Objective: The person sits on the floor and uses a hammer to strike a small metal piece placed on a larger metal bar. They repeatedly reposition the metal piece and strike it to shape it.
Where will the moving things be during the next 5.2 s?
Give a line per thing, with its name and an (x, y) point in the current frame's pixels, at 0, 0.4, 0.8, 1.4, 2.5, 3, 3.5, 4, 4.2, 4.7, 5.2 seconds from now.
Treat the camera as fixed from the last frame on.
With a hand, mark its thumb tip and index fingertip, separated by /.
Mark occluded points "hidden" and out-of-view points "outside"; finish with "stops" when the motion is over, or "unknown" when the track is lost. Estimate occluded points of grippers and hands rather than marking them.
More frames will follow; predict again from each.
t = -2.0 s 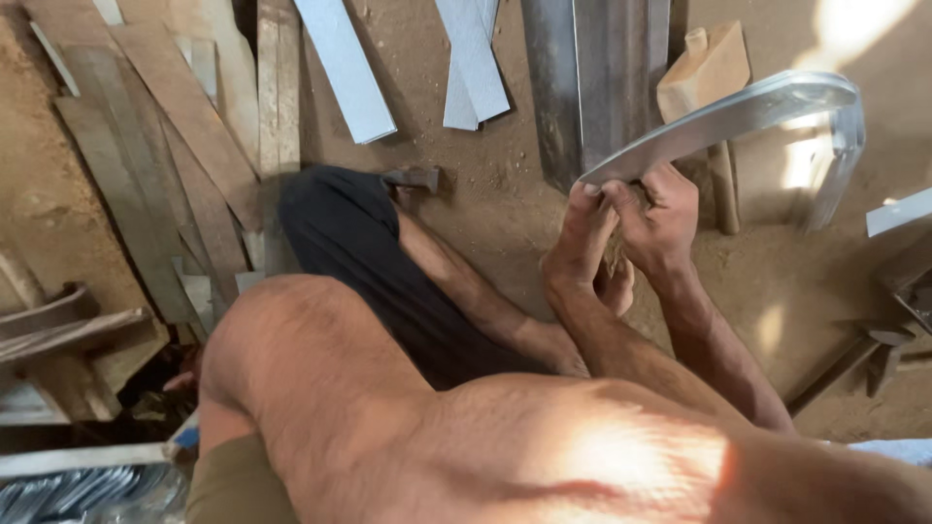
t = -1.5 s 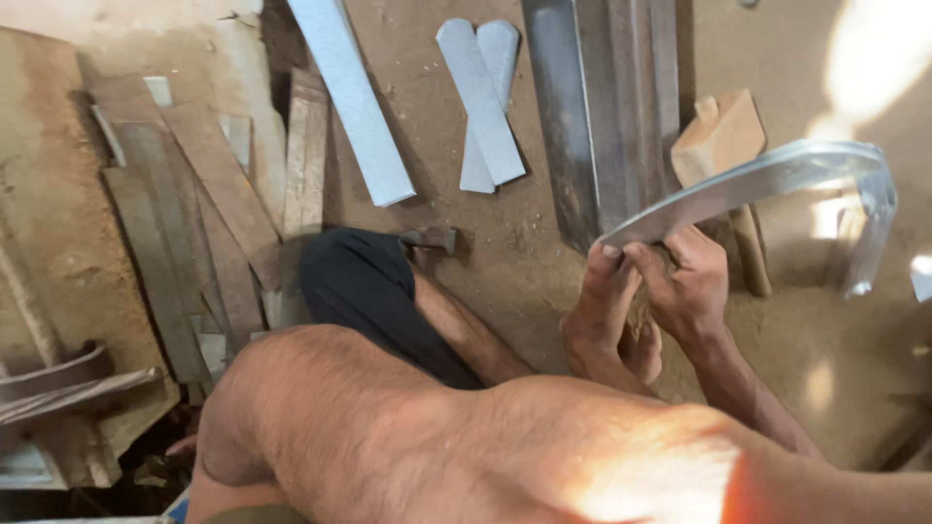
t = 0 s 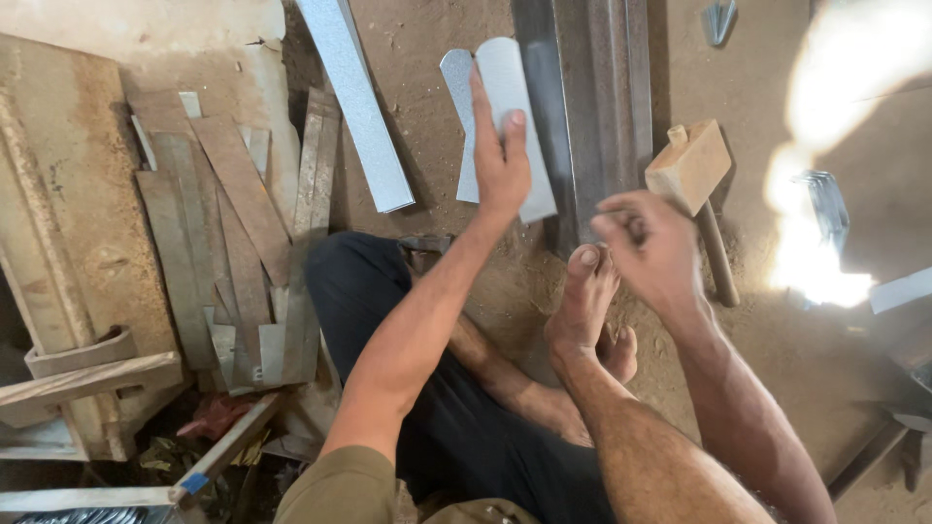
short metal strip with a rounded end: (515, 128) (550, 126) (551, 131) (562, 125) (573, 139) (577, 165) stops
wooden mallet: (690, 172) (690, 172) (690, 172) (757, 205) (840, 230) (719, 163) (691, 86) (794, 57) (827, 96) (919, 200) (931, 308)
left hand: (525, 112)/(488, 66) (558, 119)/(526, 71) (556, 202)/(528, 135) (563, 188)/(547, 117) (571, 201)/(545, 132) (579, 139)/(553, 99) (570, 110)/(564, 110) (567, 115)/(546, 141) (568, 116)/(540, 143) (569, 116)/(548, 141) (569, 114)/(557, 124)
right hand: (594, 226)/(598, 212) (582, 202)/(587, 196) (580, 202)/(585, 203) (722, 308)/(718, 308) (719, 299)/(701, 306) (707, 263)/(699, 271) (683, 189)/(658, 216) (761, 207)/(728, 219) (906, 317)/(847, 298) (774, 271)/(763, 252) (774, 284)/(764, 252)

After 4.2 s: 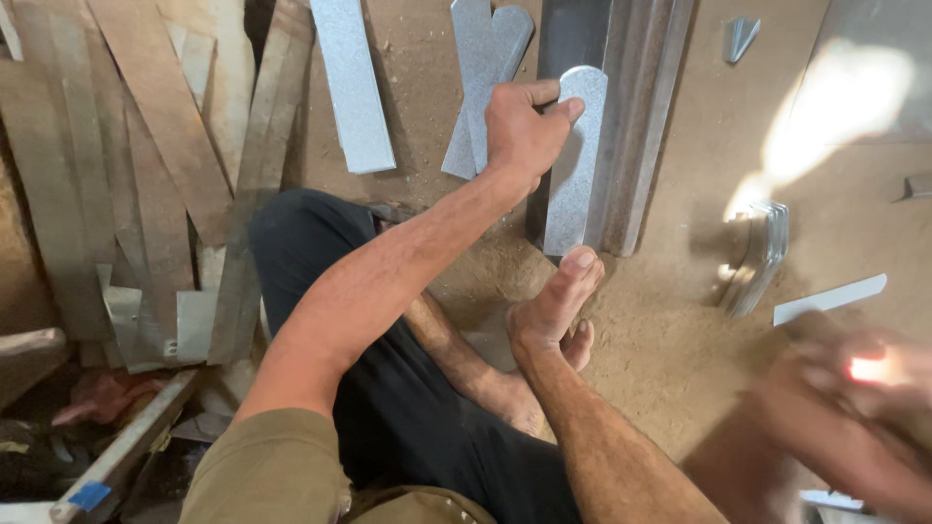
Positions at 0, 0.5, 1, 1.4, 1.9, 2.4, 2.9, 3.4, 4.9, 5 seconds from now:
short metal strip with a rounded end: (575, 160) (575, 161) (576, 162) (574, 161) (573, 160) (570, 161) (569, 160) (569, 162) (567, 121) (568, 121)
wooden mallet: (808, 140) (861, 254) (852, 348) (843, 430) (789, 318) (751, 238) (715, 139) (848, 236) hidden hidden
left hand: (576, 104)/(543, 128) (576, 104)/(551, 127) (577, 101)/(562, 110) (578, 107)/(572, 107) (575, 102)/(567, 89) (576, 106)/(565, 104) (573, 105)/(565, 97) (572, 102)/(567, 97) (566, 154)/(551, 143) (568, 156)/(554, 145)
right hand: (838, 356)/(795, 333) (733, 295)/(723, 274) (727, 305)/(719, 271) (734, 358)/(698, 344) (573, 279)/(566, 283) (683, 277)/(668, 272) (665, 268)/(653, 261) (746, 264)/(687, 254) (704, 318)/(661, 329) (688, 315)/(651, 328)

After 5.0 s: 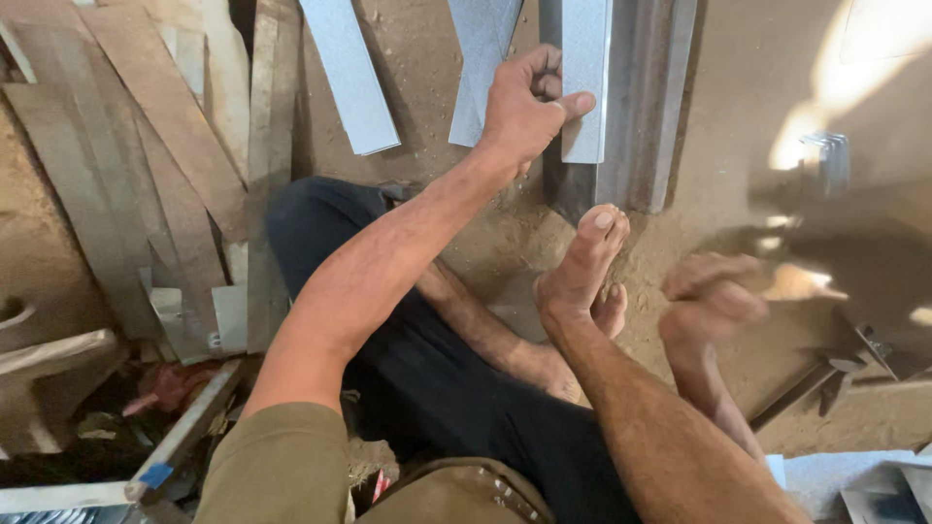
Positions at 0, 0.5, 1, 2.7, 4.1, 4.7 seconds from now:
short metal strip with a rounded end: (585, 63) (627, 132) (677, 215) (584, 33) (593, 115) (594, 114)
wooden mallet: hidden (755, 126) (755, 126) (730, 161) hidden hidden
left hand: (588, 102)/(572, 93) (658, 203)/(666, 186) (601, 202)/(629, 165) (581, 107)/(569, 86) (589, 52)/(582, 55) (593, 53)/(574, 65)
right hand: (734, 263)/(693, 281) (682, 227)/(754, 201) (639, 185)/(641, 178) (690, 258)/(693, 259) outside/(870, 259) (807, 253)/(756, 242)

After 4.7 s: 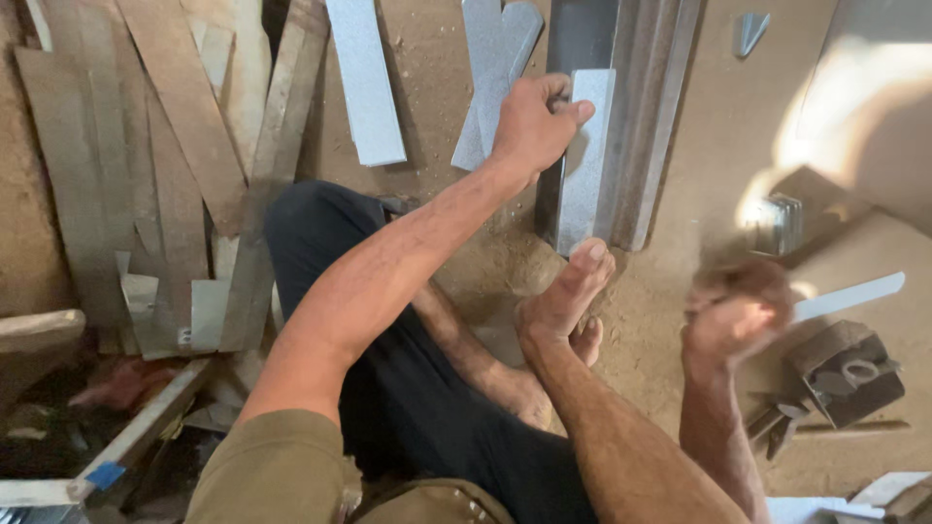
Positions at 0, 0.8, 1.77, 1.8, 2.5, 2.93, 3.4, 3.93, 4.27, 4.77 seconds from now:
short metal strip with a rounded end: (584, 162) (586, 163) (585, 164) (585, 165) (579, 160) (584, 108) (582, 112) (584, 112) (599, 107) (659, 235)
wooden mallet: hidden (708, 217) (880, 266) (892, 276) (807, 140) (805, 204) (804, 272) (745, 186) (717, 145) (717, 193)
left hand: (588, 108)/(570, 116) (593, 108)/(573, 119) (591, 111)/(574, 119) (591, 110)/(574, 119) (579, 177)/(571, 155) (583, 134)/(579, 119) (582, 130)/(577, 117) (583, 128)/(579, 116) (607, 128)/(599, 104) (637, 262)/(654, 193)
right hand: (768, 304)/(724, 291) (704, 313)/(668, 310) (754, 273)/(715, 255) (736, 261)/(700, 250) (726, 252)/(704, 266) (748, 264)/(709, 269) (733, 291)/(684, 297) (712, 301)/(676, 305) (663, 280)/(667, 286) (607, 209)/(617, 180)

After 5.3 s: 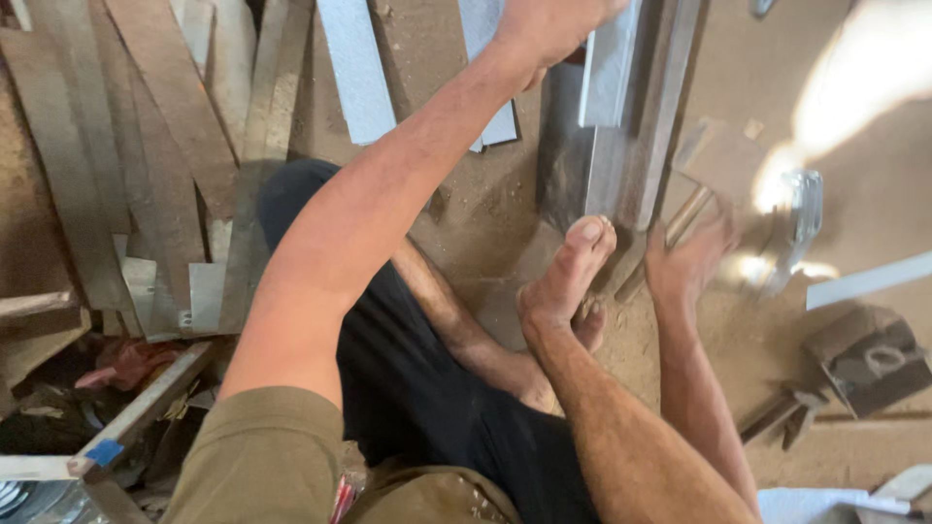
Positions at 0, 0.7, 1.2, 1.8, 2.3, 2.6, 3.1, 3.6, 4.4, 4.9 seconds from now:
short metal strip with a rounded end: (609, 44) (602, 51) (599, 117) (599, 122) (602, 119) (604, 119) (606, 121) (603, 122) (601, 118) (605, 69)
wooden mallet: (728, 163) (879, 375) (728, 202) (855, 86) (914, 47) (848, 73) (889, 323) (904, 255) (858, 257) (818, 278)
left hand: outside/(596, 14) outside/(573, 32) (598, 121)/(584, 103) (600, 125)/(584, 107) (601, 121)/(585, 101) (606, 123)/(589, 89) (616, 30)/(592, 39) (616, 26)/(588, 34) (608, 91)/(582, 78) (610, 45)/(583, 44)
right hand: (654, 229)/(717, 202) (580, 240)/(577, 235) (657, 303)/(644, 308) (697, 211)/(717, 204) (730, 250)/(711, 252) (699, 243)/(682, 255) (705, 266)/(717, 230) (740, 311)/(752, 265) (729, 315)/(705, 324) (689, 309)/(672, 318)

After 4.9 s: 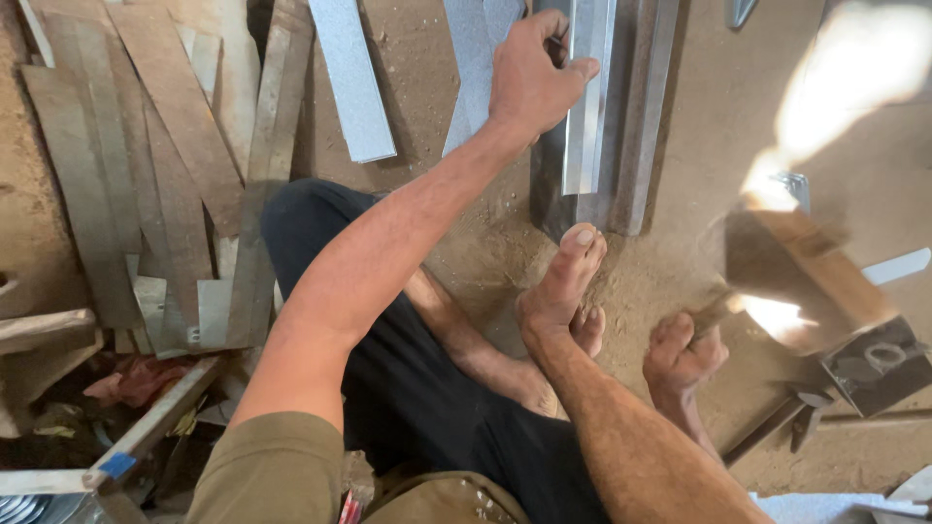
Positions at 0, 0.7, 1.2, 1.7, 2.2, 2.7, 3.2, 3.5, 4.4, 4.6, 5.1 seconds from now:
short metal strip with a rounded end: (587, 87) (626, 251) (534, 170) (493, 145) (513, 143) (513, 141) (511, 137) (512, 136) (511, 137) (509, 136) (567, 233)
wooden mallet: (804, 279) (797, 247) (761, 237) (750, 244) (667, 130) (831, 323) (679, 122) (740, 175) (841, 135) (720, 132) (716, 156)
left hand: (590, 65)/(565, 65) (614, 243)/(630, 229) (542, 172)/(548, 170) (497, 143)/(523, 132) (518, 140)/(564, 111) (519, 135)/(572, 108) (519, 134)/(574, 105) (519, 133)/(571, 105) (522, 139)/(566, 107) (533, 141)/(582, 105) (547, 234)/(556, 237)
right hand: (682, 314)/(667, 323) (568, 212)/(589, 182) (684, 251)/(710, 248) (708, 321)/(719, 316) (655, 245)/(620, 240) (691, 275)/(685, 270) (672, 263)/(679, 265) (661, 271)/(659, 293) (729, 242)/(680, 265) (671, 233)/(642, 263) (635, 229)/(629, 228)

